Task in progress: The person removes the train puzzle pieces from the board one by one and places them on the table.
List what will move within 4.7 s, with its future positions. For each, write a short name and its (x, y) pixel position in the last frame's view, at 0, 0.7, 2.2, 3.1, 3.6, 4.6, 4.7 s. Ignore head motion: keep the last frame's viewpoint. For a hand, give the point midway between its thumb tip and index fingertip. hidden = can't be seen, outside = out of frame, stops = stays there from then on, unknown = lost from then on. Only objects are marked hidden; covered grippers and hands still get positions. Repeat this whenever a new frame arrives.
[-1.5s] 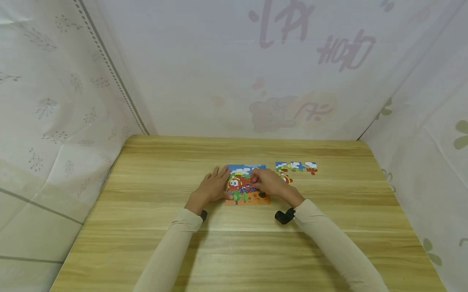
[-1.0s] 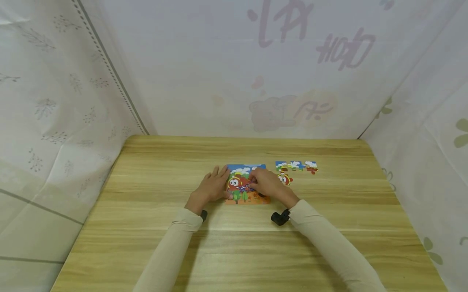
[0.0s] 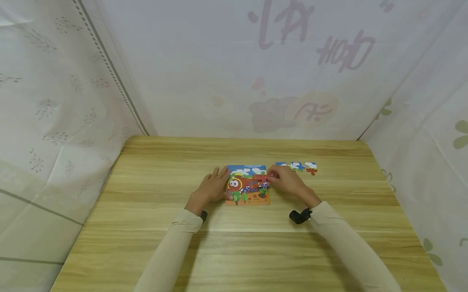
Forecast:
red and purple train-body puzzle piece: (261, 182) (286, 181) (298, 181) stops
right hand: (262, 178) (285, 178) (298, 180) (287, 178) (270, 180) (256, 186) (256, 186)

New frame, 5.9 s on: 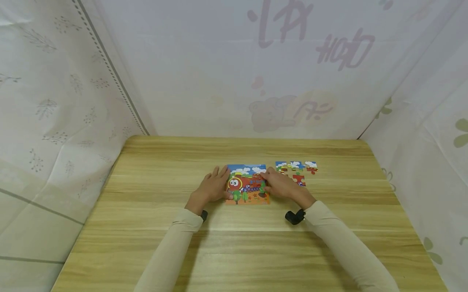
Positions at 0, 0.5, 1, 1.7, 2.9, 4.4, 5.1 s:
red train-rear puzzle piece with green edge: (260, 182) (260, 182) (261, 180) (296, 177) (314, 181) hidden (313, 181)
right hand: (256, 181) (255, 184) (259, 180) (294, 177) (315, 183) (286, 180) (254, 190)

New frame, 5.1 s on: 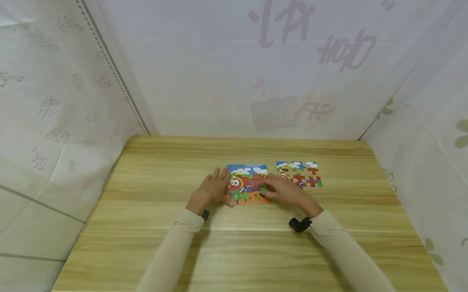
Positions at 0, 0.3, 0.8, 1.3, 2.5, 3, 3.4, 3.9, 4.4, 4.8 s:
corner puzzle piece with light green tree: (235, 197) (235, 197) (235, 197) (236, 193) (236, 192) (236, 192) (236, 191) (248, 191) (266, 194) (276, 196)
right hand: (255, 190) (249, 188) (234, 194) (234, 196) (234, 193) (236, 190) (236, 188) (246, 186) (263, 192) (275, 194)

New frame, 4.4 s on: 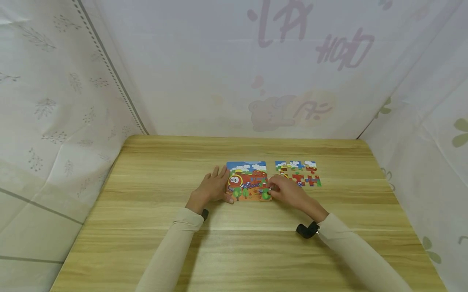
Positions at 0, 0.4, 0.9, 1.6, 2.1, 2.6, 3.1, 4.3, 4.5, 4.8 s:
corner puzzle piece with light green tree: (265, 194) (275, 196) (282, 196) stops
right hand: (262, 191) (274, 194) (283, 194) (283, 194) (283, 192) (269, 187) (255, 189) (245, 195) stops

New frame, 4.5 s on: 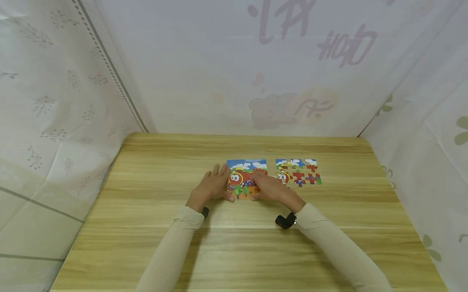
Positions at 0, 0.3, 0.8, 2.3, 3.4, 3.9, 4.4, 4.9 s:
orange edge puzzle piece with small tree: (248, 193) (248, 192) (248, 192) (289, 194) (303, 195) stops
right hand: (246, 193) (247, 190) (249, 189) (288, 193) (304, 194) (303, 194) (302, 192) (287, 191)

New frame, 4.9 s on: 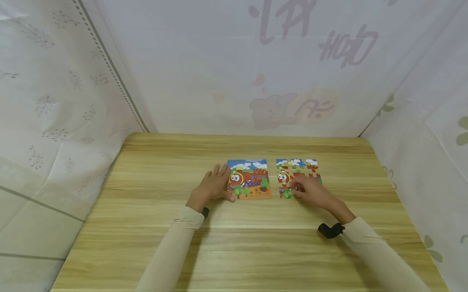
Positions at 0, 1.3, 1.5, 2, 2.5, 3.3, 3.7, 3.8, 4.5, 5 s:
orange corner puzzle piece with dark bush: (264, 191) (263, 191) (263, 191) (261, 189) (261, 189) (282, 188) (295, 188) (299, 189) (317, 192) (320, 193)
right hand: (287, 191) (258, 193) (258, 193) (258, 190) (258, 188) (280, 186) (294, 186) (297, 187) (317, 190) (321, 190)

